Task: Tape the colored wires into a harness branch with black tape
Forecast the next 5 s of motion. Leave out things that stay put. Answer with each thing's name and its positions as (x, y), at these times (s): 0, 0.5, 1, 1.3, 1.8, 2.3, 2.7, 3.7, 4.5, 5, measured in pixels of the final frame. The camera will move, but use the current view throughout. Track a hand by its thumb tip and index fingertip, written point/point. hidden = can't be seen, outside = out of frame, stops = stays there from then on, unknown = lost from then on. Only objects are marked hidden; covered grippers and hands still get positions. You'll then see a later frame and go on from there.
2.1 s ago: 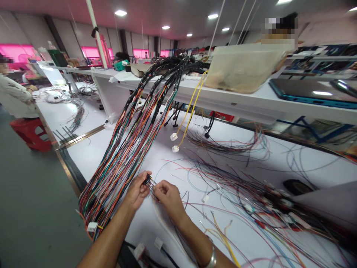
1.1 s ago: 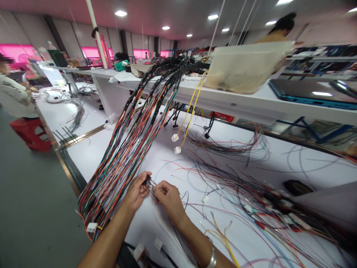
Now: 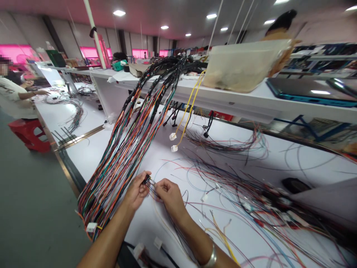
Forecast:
left hand: (146, 172)/(150, 173) (147, 171)/(151, 174) (150, 173)/(153, 176) (151, 173)/(154, 177) (152, 175)/(156, 178) (152, 175)/(155, 178) (149, 173)/(153, 177) stops
right hand: (155, 184)/(156, 190) (161, 177)/(162, 185) (155, 185)/(152, 187) (155, 186)/(152, 187) (155, 187)/(154, 191) (155, 184)/(158, 193) (170, 172)/(165, 169) (173, 163)/(171, 166) (159, 179)/(161, 185) (158, 192)/(159, 194)

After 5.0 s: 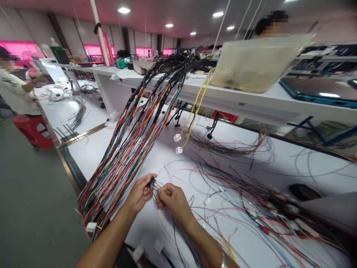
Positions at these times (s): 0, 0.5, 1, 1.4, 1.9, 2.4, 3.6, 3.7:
right hand: (159, 193)/(160, 196) (158, 192)/(158, 196) (158, 192)/(158, 196) (158, 193)/(158, 196) (157, 192)/(158, 196) (167, 173)/(170, 178) (159, 189)/(159, 194) (159, 189)/(159, 194)

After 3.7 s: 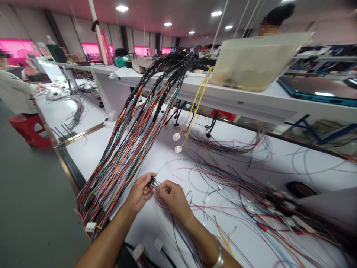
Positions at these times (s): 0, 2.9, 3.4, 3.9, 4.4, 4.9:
black connector with colored wires: (151, 182) hidden hidden hidden (144, 183) (142, 180)

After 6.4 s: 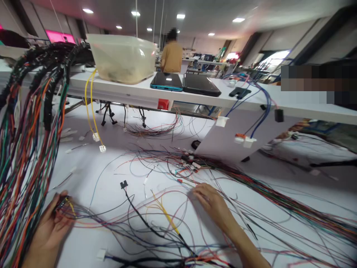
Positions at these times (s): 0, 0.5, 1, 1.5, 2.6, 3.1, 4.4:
black connector with colored wires: (65, 203) (67, 202) (71, 201) (75, 200) (73, 201) (81, 199) hidden
white wires with white plug: (237, 212) (226, 202) (200, 198) (52, 200) (73, 199) (57, 204) (310, 253)
right hand: (195, 191)/(192, 193) (160, 188)/(162, 197) (206, 197)/(208, 206) (86, 186)/(81, 197) (75, 197)/(75, 199) (82, 192)/(84, 199) (310, 263)/(302, 267)

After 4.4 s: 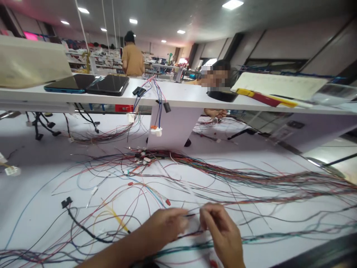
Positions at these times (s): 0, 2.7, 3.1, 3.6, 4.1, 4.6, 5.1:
white wires with white plug: (194, 205) (223, 191) (166, 207) (127, 174) (91, 197) (26, 238) (33, 222)
left hand: (186, 214)/(190, 221) outside/(173, 227) (158, 207)/(159, 205) (91, 170)/(95, 170) (39, 235)/(68, 215) (31, 244)/(38, 255) outside

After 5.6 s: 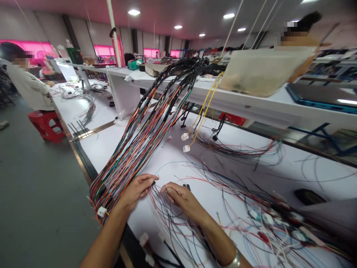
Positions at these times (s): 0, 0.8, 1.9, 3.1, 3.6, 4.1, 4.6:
black connector with colored wires: (153, 183) (157, 180) (161, 183) (161, 185) (157, 179) (159, 181) (162, 184)
left hand: (156, 180)/(158, 180) (159, 176)/(163, 172) (161, 178)/(166, 177) (163, 182)/(164, 183) (157, 177)/(160, 172) (160, 179)/(162, 175) (163, 182)/(166, 179)

